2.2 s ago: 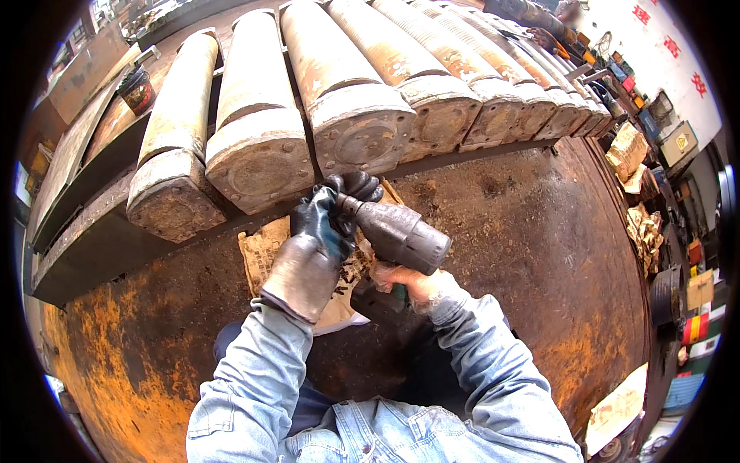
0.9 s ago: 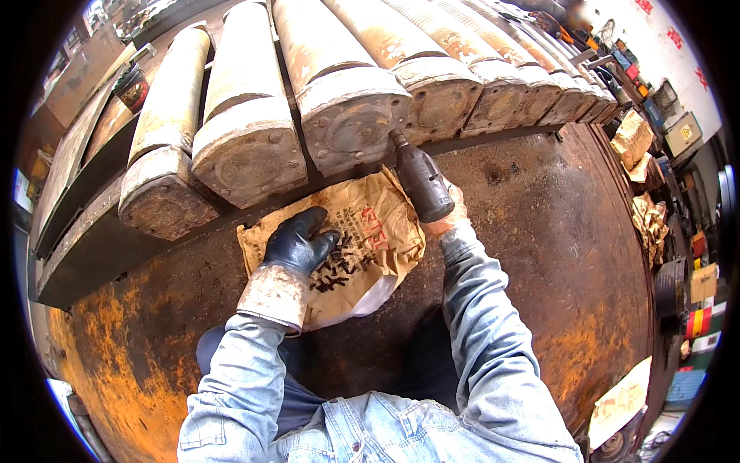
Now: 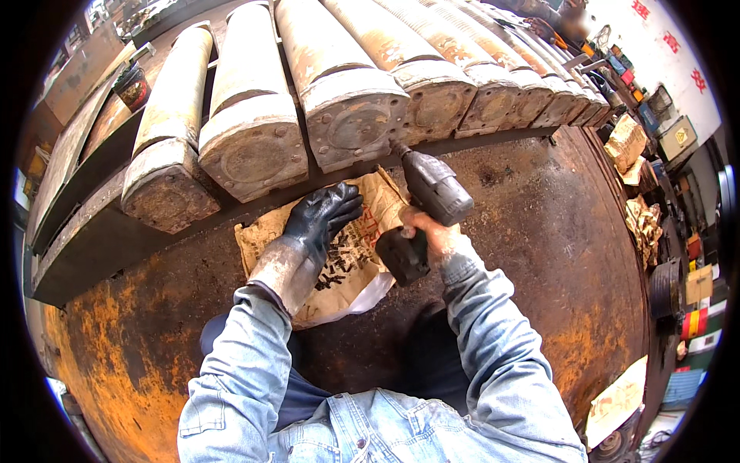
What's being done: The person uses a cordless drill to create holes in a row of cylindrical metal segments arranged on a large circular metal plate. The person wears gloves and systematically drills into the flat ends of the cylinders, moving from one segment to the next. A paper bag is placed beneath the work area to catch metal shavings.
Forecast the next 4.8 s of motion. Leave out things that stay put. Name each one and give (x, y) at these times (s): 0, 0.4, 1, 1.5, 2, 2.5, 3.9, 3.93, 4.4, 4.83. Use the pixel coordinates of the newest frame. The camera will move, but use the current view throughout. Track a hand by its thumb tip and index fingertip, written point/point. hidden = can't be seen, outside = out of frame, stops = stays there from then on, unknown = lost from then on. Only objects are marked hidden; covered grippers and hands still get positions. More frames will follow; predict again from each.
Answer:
dark cordless drill: (430, 197) (401, 236) (386, 235) (394, 213) (390, 200) (387, 200) (387, 240) (387, 239) (379, 236) (371, 224)
left hand: (339, 186)/(350, 189) (344, 167)/(378, 181) (321, 179)/(340, 180) (331, 196)/(335, 191) (326, 224)/(311, 201) (331, 230)/(318, 209) (328, 165)/(365, 173) (328, 166)/(365, 172) (313, 169)/(321, 177) (297, 168)/(321, 172)
right hand: (407, 218)/(408, 210) (384, 267)/(377, 253) (372, 270)/(364, 259) (378, 242)/(378, 232) (367, 224)/(367, 213) (384, 203)/(382, 191) (367, 270)/(368, 266) (368, 271)/(368, 268) (365, 268)/(362, 265) (356, 259)/(348, 252)

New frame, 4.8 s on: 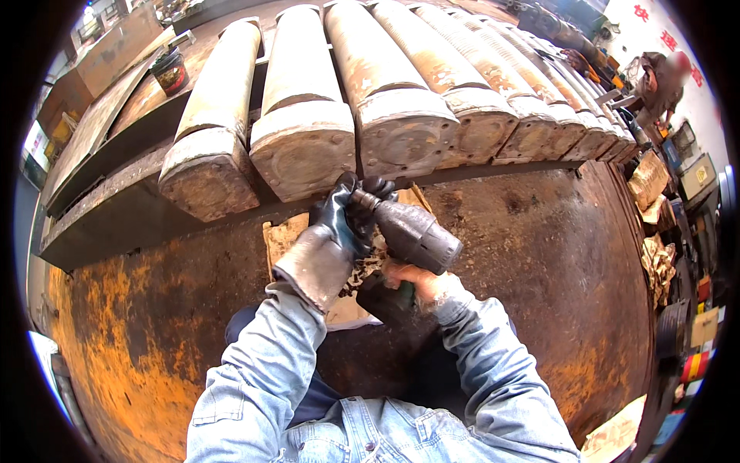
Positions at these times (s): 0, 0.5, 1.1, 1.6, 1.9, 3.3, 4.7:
dark cordless drill: (412, 238) (408, 212) (390, 215) (392, 213) (397, 212) (409, 249) (406, 186)
left hand: (346, 175)/(369, 183) (352, 228)/(333, 202) (347, 233)/(334, 214) (349, 228)/(341, 215) (351, 216)/(347, 211) (354, 178)/(366, 177) (335, 227)/(334, 216)
right hand: (394, 270)/(387, 262) (380, 236)/(382, 229) (400, 205)/(388, 201) (398, 208)/(395, 202) (396, 218)/(397, 208) (389, 268)/(387, 255) (390, 186)/(393, 170)

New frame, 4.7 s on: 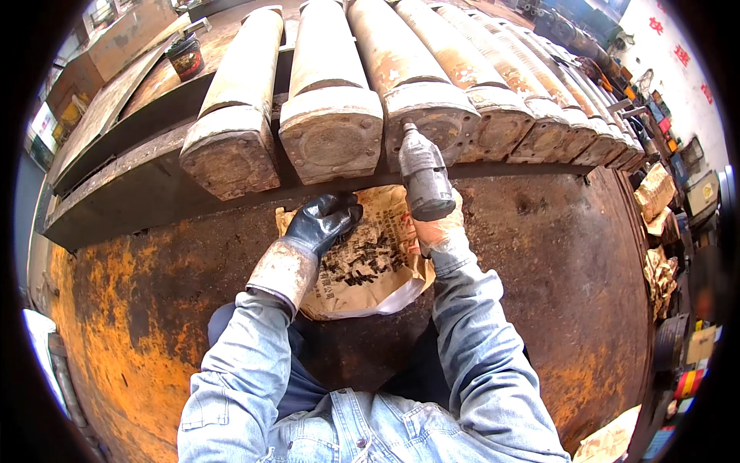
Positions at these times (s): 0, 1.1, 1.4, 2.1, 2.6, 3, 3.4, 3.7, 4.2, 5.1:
dark cordless drill: (424, 176) (430, 243) (441, 254) (426, 222) (404, 183) (386, 181) (388, 179) (391, 178) (390, 233) (396, 243)
left hand: (354, 211)/(353, 201) (386, 161)/(416, 178) (399, 173)/(422, 182) (372, 203)/(372, 201) (343, 219)/(331, 204) (329, 218)/(326, 206) (324, 212)/(328, 202) (328, 192)/(335, 191) (339, 162)/(374, 175) (351, 170)/(370, 173)
right hand: (409, 174)/(412, 159) (405, 263)/(408, 232) (426, 235)/(413, 206) (401, 249)/(407, 233) (373, 210)/(377, 200) (370, 194)/(379, 176) (365, 172)/(372, 157) (382, 194)/(385, 180) (363, 241)/(362, 188) (364, 246)/(345, 198)

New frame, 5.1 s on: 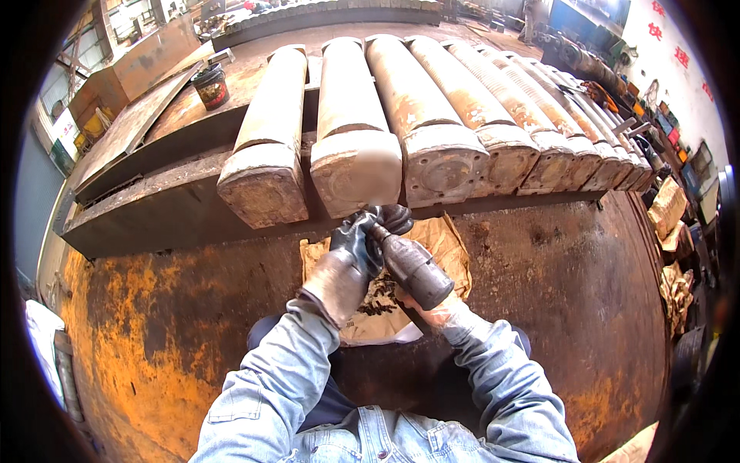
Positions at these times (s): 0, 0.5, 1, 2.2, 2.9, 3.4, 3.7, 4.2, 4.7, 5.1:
dark cordless drill: (413, 270) (419, 232) (406, 238) (403, 236) (417, 274) (416, 273) (398, 267) (388, 245) (365, 251) (382, 250)
left hand: (373, 205)/(390, 208) (373, 247)/(366, 239) (372, 243)/(372, 235) (363, 226)/(362, 223) (391, 206)/(415, 223) (378, 211)/(395, 213) (345, 215)/(351, 217) (355, 248)/(344, 237) (329, 239)/(327, 232) (321, 238)/(321, 230)
right hand: (385, 272)/(368, 229) (398, 253)/(403, 250) (411, 232)/(400, 220) (408, 253)/(419, 234) (404, 262)/(395, 245) (399, 297)/(398, 279) (383, 291)/(383, 280) (370, 265)/(375, 253) (380, 245)/(369, 242) (391, 267)/(396, 237)

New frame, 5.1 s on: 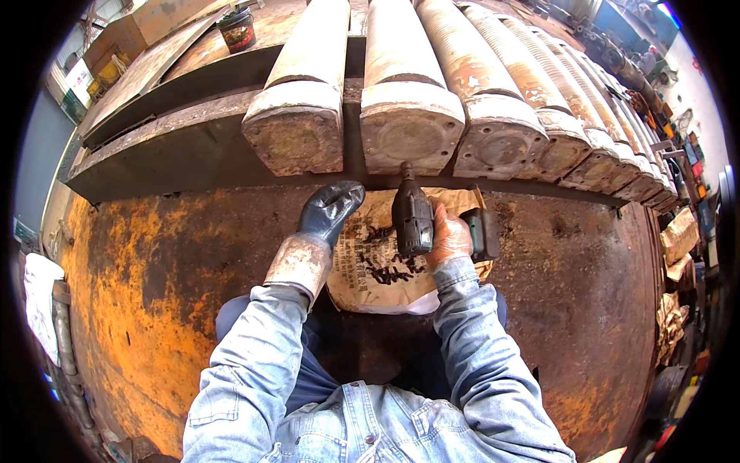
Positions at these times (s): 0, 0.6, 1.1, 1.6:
dark cordless drill: (415, 216) (409, 215) (418, 225) (433, 246)
left hand: (356, 195)/(355, 186) (370, 191)/(370, 186) (390, 175)/(394, 183) (414, 171)/(437, 187)
right hand: (422, 236)/(432, 205) (415, 242)/(427, 214) (416, 233)/(415, 216) (427, 243)/(419, 223)

